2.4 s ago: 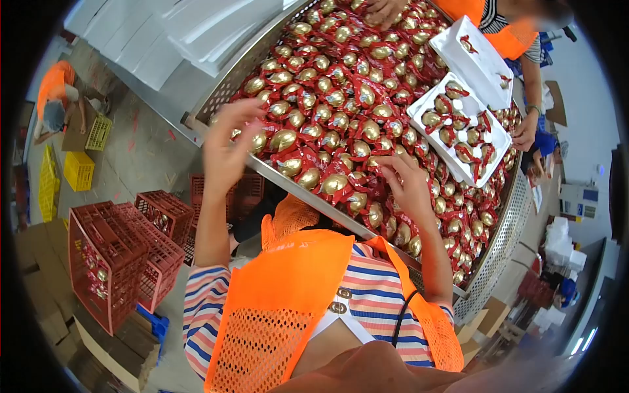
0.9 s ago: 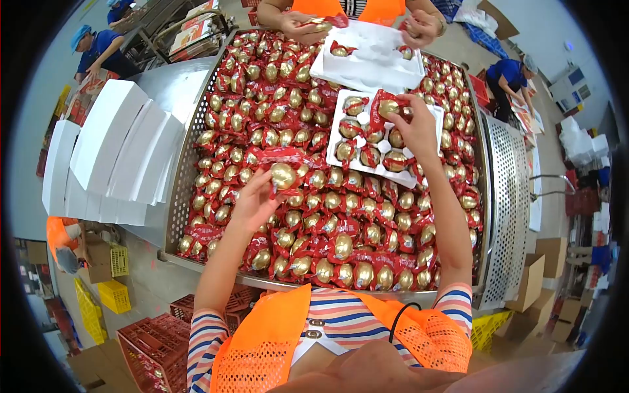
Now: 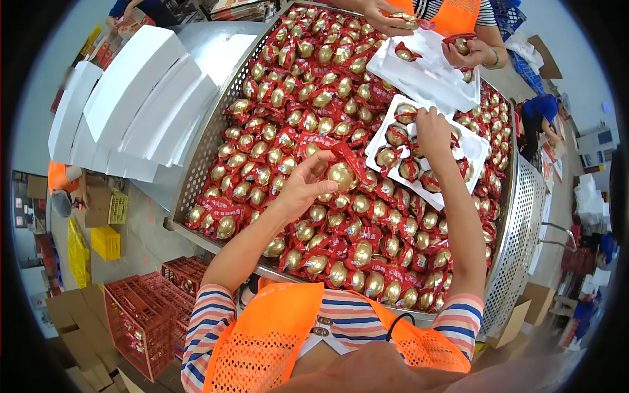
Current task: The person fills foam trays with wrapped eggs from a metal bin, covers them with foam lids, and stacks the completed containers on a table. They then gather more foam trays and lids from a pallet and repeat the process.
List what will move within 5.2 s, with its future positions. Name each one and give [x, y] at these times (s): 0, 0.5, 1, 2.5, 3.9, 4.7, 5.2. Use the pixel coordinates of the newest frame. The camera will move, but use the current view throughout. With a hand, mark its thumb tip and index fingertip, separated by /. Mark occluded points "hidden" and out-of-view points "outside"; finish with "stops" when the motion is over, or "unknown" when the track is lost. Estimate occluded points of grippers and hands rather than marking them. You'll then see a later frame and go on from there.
white foam egg tray: [428, 152] [428, 152] [428, 152] [428, 152] [432, 154] [439, 159] [438, 162]
gold egg in red wrapper: [421, 120] [470, 149] stops
gold egg in red wrapper: [341, 175] [378, 209] [428, 190] [476, 150] hidden [480, 161] [480, 161]
left hand: [334, 188]/[334, 158] [365, 207]/[374, 188] [426, 190]/[427, 169] [389, 129]/[384, 103] [403, 130]/[392, 125] [415, 138]/[394, 125] [415, 139]/[396, 127]
right hand: [426, 125]/[426, 120] [405, 205]/[400, 199] [436, 235]/[439, 226] [471, 154]/[479, 143] [456, 138]/[464, 132] [408, 181]/[418, 169] [407, 181]/[407, 169]

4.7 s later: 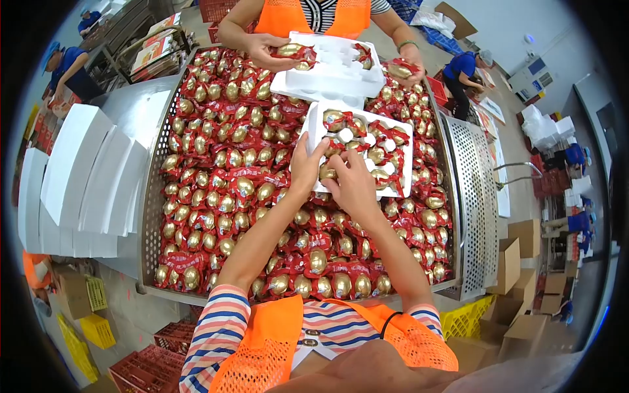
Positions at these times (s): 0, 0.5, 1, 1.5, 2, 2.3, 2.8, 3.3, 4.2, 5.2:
white foam egg tray: [360, 149] [363, 153] [365, 154] [368, 155] [366, 156] [368, 156] [369, 157] [340, 157] [205, 307] [203, 311]
white foam lid: [309, 123] [309, 123] hidden hidden hidden hidden hidden hidden [335, 158] [348, 158]
gold egg in red wrapper: [378, 130] [378, 130] [378, 130] [378, 130] [378, 130] [378, 130] [388, 132] [361, 127] [188, 279] [186, 283]
gold egg in red wrapper: [398, 136] [398, 136] [398, 136] [398, 136] [398, 136] [398, 136] [402, 137] [389, 126] [209, 260] [208, 263]
left hand: [325, 140]/[307, 135] [326, 140]/[310, 136] [332, 140]/[307, 133] [335, 140]/[309, 132] [328, 143]/[313, 134] [323, 144]/[317, 136] [334, 122]/[329, 128] [294, 126]/[297, 129] [163, 326]/[168, 308] [163, 326]/[164, 309]
right hand: [330, 180]/[334, 166] [330, 180]/[325, 170] [381, 187]/[383, 175] [379, 189]/[376, 179] [347, 158]/[353, 148] [339, 156]/[345, 144] [400, 186]/[406, 175] [410, 168]/[403, 166] [321, 166]/[324, 153] [358, 148]/[369, 127]

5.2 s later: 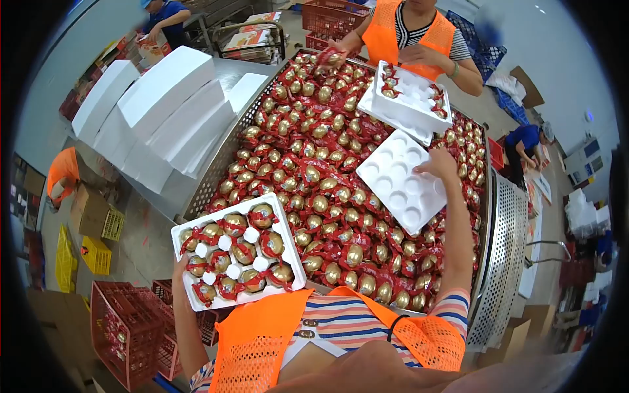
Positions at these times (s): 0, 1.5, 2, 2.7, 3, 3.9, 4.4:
white foam egg tray: [238, 253] hidden [244, 249] [256, 227] [254, 246] [163, 73] [159, 76]
white foam lid: [405, 182] [227, 260] [212, 253] [249, 207] [253, 217] [146, 51] [145, 56]
left hand: [187, 255]/[194, 243] [189, 271]/[199, 255] [186, 280]/[177, 243] [211, 264]/[175, 263] [186, 266]/[206, 234] [109, 88]/[120, 86] [109, 85]/[118, 93]
right hand: [416, 173]/[430, 159] [272, 214]/[275, 205] [281, 222]/[271, 172] [356, 182]/[344, 164] [349, 202]/[345, 179] [332, 179]/[326, 146] [331, 198]/[323, 176]

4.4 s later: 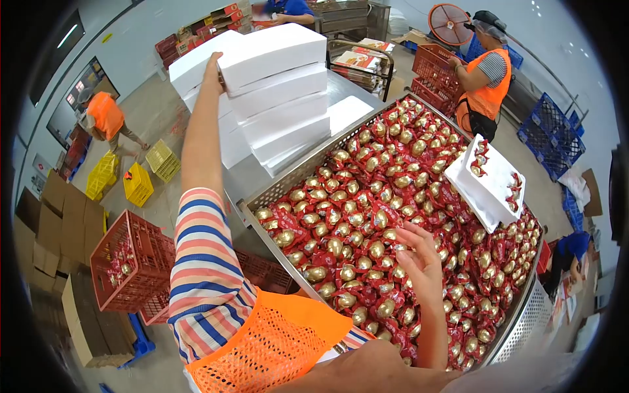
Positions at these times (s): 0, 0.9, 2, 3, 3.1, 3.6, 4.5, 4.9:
white foam egg tray: [275, 67] [268, 62] [268, 62] [268, 62] [268, 62] [289, 70] [231, 52] hidden
white foam lid: [271, 43] [227, 54] hidden hidden hidden [271, 48] hidden hidden
stack of closed foam containers: [285, 113] [285, 113] [285, 113] [285, 113] [285, 113] [278, 99] [229, 91] [229, 93]
left hand: [224, 52]/[229, 64] [208, 88]/[211, 86] [239, 144]/[243, 142] [228, 133]/[234, 132] [233, 165]/[238, 166] [313, 176]/[323, 176] [252, 133]/[256, 131] [250, 127]/[252, 124]
right hand: [399, 254]/[399, 232] [293, 120]/[273, 80] [193, 82]/[183, 64] [194, 58]/[183, 37] [208, 52]/[201, 27] [282, 73]/[254, 45] [221, 64]/[207, 44] [214, 60]/[202, 43]

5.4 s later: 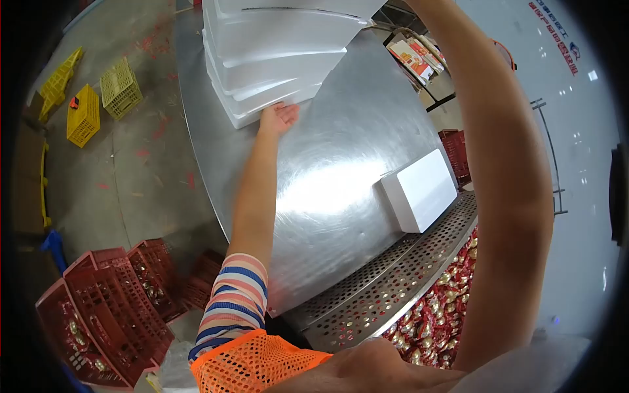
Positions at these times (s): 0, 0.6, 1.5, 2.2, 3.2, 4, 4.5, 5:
stack of closed foam containers: [296, 60] [320, 55] stops

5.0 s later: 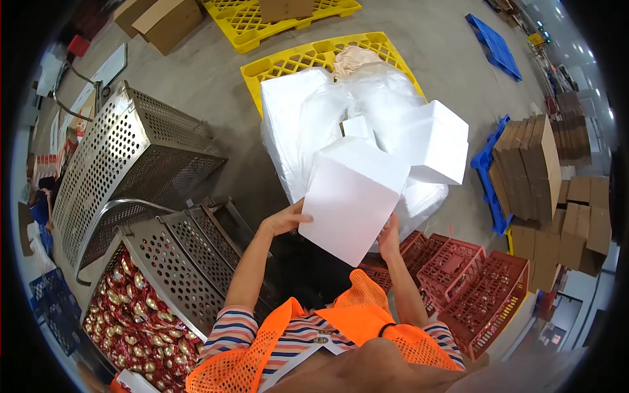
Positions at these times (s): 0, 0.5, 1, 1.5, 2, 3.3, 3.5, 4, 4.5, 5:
bunch of empty foam trays and lids: [352, 199] [325, 227] [330, 250] [326, 256] [306, 254] outside outside outside outside outside
flat white foam lid: hidden [373, 172] [353, 184] [315, 194] [315, 194] hidden hidden hidden hidden hidden
left hand: [311, 220]/[316, 197] [309, 207]/[308, 201] [319, 231]/[313, 231] [310, 236]/[303, 232] [286, 239]/[283, 233] outside outside outside outside outside
right hand: [391, 214]/[385, 211] [340, 268]/[339, 259] [395, 199]/[397, 200] [318, 144]/[324, 141] [333, 87]/[324, 81] outside outside outside outside outside

